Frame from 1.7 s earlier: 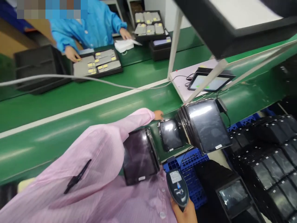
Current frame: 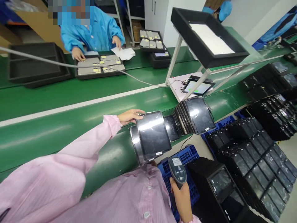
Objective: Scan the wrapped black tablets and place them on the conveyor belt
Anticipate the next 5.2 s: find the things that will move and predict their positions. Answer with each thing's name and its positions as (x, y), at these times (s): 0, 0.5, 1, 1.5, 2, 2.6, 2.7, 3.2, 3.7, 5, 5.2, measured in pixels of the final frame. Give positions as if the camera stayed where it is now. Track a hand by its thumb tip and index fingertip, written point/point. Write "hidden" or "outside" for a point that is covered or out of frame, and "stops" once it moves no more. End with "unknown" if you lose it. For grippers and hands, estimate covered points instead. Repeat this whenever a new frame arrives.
handheld barcode scanner: (177, 171) (185, 165) (181, 164) (156, 172) (156, 173) (182, 167) (182, 166) (167, 164) (150, 172) (156, 175) (166, 172)
wrapped black tablet: (153, 135) (171, 125) (173, 127) (167, 129) (167, 129) hidden hidden hidden hidden hidden hidden
wrapped black tablet: (136, 146) (136, 146) (136, 146) (150, 140) (149, 140) (167, 127) (169, 127) stops
left hand: (144, 119)/(146, 115) (164, 117)/(163, 114) (165, 119)/(164, 116) (137, 127)/(138, 125) (138, 130)/(136, 126) (162, 117)/(158, 114) (165, 117)/(161, 114) (157, 114)/(157, 111) (134, 130)/(133, 125) (136, 132)/(135, 128) (143, 126)/(143, 123)
right hand: (171, 176)/(171, 178) (182, 168)/(180, 170) (178, 169)/(176, 166) (153, 181)/(154, 175) (154, 181)/(155, 176) (177, 172)/(176, 176) (178, 170)/(177, 173) (165, 171)/(165, 168) (147, 183)/(148, 177) (153, 184)/(154, 179) (162, 180)/(161, 179)

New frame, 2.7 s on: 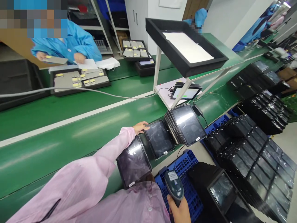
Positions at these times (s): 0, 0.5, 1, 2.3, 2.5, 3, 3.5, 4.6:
handheld barcode scanner: (174, 186) (157, 185) (137, 199) (144, 202) (155, 197) (164, 185) (143, 190) (162, 189)
wrapped black tablet: (134, 162) (134, 162) (132, 159) (133, 160) (140, 156) (162, 137) (165, 135) (165, 135)
wrapped black tablet: hidden hidden hidden hidden (126, 166) (126, 166) (127, 160) (139, 155)
left hand: (153, 129)/(148, 125) (144, 125)/(145, 122) (119, 148)/(118, 141) (120, 151)/(119, 146) (127, 143)/(128, 139) (154, 127)/(152, 124) (121, 147)/(122, 141) (134, 136)/(136, 132)
right hand: (169, 192)/(169, 196) (154, 196)/(155, 190) (133, 214)/(136, 205) (139, 216)/(142, 207) (150, 210)/(151, 206) (160, 197)/(160, 194) (140, 203)/(144, 195) (157, 199)/(159, 204)

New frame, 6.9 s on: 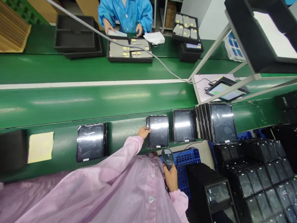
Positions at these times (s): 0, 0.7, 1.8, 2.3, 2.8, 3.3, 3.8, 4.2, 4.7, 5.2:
handheld barcode scanner: (168, 157) (174, 167) (159, 157) (159, 158) (165, 164) (172, 165) (169, 161) (162, 157) (159, 155) (163, 159)
wrapped black tablet: (158, 131) (166, 127) (183, 125) (183, 125) (183, 125) hidden hidden hidden hidden hidden
wrapped black tablet: hidden hidden (157, 130) (156, 131) (155, 130) (181, 121) (188, 124) stops
left hand: (153, 130)/(148, 130) (159, 124)/(157, 123) (150, 137)/(148, 136) (154, 134)/(150, 134) (150, 130)/(148, 129) (176, 119)/(174, 117) (181, 126)/(177, 118) (155, 127)/(155, 124) (150, 135)/(149, 135) (155, 135)/(150, 134)
right hand: (164, 164)/(165, 163) (170, 173)/(169, 172) (156, 164)/(158, 160) (156, 165)/(158, 161) (162, 170)/(163, 165) (168, 171)/(168, 165) (166, 167)/(166, 164) (159, 164)/(160, 160) (157, 162)/(159, 159) (159, 166)/(161, 163)

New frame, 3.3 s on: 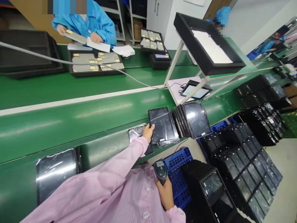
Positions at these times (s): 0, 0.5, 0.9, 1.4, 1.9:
handheld barcode scanner: (161, 170) (157, 167) (150, 165) (147, 164) (151, 167)
wrapped black tablet: (162, 125) (169, 126) stops
left hand: (157, 124)/(155, 122) (163, 129)/(158, 122) (138, 136)/(138, 133) (135, 146)/(134, 146) (139, 144)/(134, 145)
right hand: (157, 178)/(157, 172) (155, 175)/(155, 171) (148, 174)/(149, 169) (146, 172)/(147, 169) (148, 176)/(150, 171)

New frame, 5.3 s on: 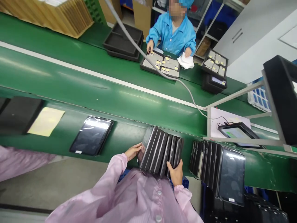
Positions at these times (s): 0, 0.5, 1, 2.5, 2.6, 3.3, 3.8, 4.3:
stack of wrapped black tablets: (161, 152) (158, 153) (158, 152) (153, 150) (152, 147) (157, 141) (156, 144) (156, 153)
right hand: (168, 161)/(179, 157) (166, 157)/(178, 154) (165, 154)/(180, 147) (164, 140)/(165, 134) (164, 141)/(165, 134) (164, 140)/(166, 136) (166, 140)/(168, 134) (167, 154)/(173, 149)

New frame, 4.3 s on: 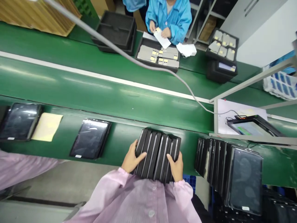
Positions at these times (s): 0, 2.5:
stack of wrapped black tablets: (157, 155) (179, 159)
left hand: (145, 151)/(139, 139) (162, 147)/(162, 140)

